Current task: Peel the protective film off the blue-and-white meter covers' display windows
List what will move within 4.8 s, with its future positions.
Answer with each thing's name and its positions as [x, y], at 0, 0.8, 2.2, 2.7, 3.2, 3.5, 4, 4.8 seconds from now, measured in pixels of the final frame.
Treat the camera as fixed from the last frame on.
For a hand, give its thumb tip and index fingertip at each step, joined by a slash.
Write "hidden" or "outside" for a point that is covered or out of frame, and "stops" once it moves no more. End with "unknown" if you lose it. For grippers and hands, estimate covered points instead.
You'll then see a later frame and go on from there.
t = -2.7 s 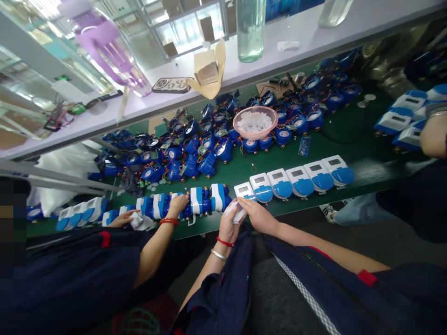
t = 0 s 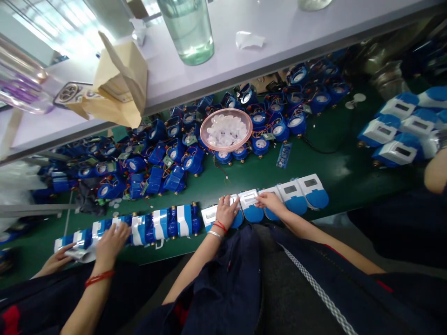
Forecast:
small white stack of film sheets: hidden hidden hidden hidden [246, 229] [236, 256] [218, 302] [214, 304]
left hand: [239, 208]/[240, 198] [239, 207]/[241, 197] [239, 207]/[241, 197] [239, 207]/[242, 197] [194, 222]/[194, 217] [176, 228]/[185, 229] [211, 296]/[217, 278] [211, 296]/[215, 280]
right hand: [256, 198]/[257, 200] [255, 198]/[255, 200] [255, 198]/[255, 201] [251, 197]/[258, 203] [257, 225]/[245, 216] [247, 258]/[233, 245] [231, 299]/[218, 281] [221, 303]/[215, 281]

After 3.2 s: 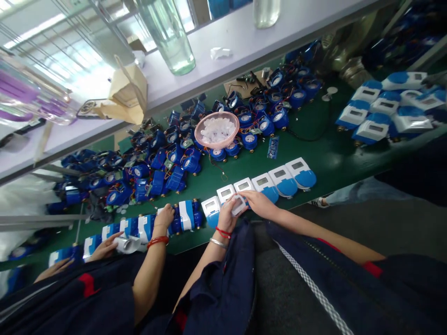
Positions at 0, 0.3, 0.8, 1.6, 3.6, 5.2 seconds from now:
small white stack of film sheets: [238, 206] [231, 229] [217, 269] [214, 274] hidden hidden
left hand: [192, 204]/[192, 202] [176, 210]/[185, 212] [210, 261]/[215, 249] [210, 264]/[214, 253] [258, 185]/[256, 182] [256, 187]/[255, 178]
right hand: [247, 199]/[236, 193] [240, 228]/[227, 218] [228, 266]/[215, 251] [221, 272]/[214, 254] [272, 184]/[274, 185] [268, 179]/[269, 181]

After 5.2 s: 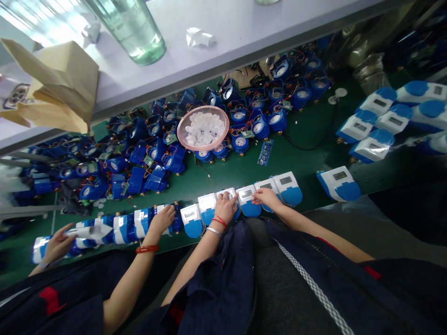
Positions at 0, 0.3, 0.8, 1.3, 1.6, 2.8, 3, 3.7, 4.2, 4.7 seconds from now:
small white stack of film sheets: hidden hidden [237, 221] [220, 269] [206, 291] [244, 234] [253, 221] hidden hidden hidden
clear window film: hidden hidden hidden hidden hidden hidden hidden [278, 194] [290, 193] [276, 196]
left hand: [237, 205]/[239, 193] [237, 205]/[238, 193] [241, 214]/[241, 204] [199, 263]/[209, 251] [203, 283]/[208, 269] [237, 223]/[240, 213] [248, 213]/[251, 204] [277, 195]/[274, 189] [285, 193]/[280, 196] [271, 196]/[266, 198]
right hand: [252, 195]/[253, 197] [251, 194]/[253, 199] [253, 209]/[249, 206] [234, 261]/[219, 248] [219, 288]/[203, 275] [254, 231]/[241, 217] [263, 220]/[249, 207] [287, 194]/[284, 195] [298, 192]/[290, 188] [294, 200]/[288, 197]

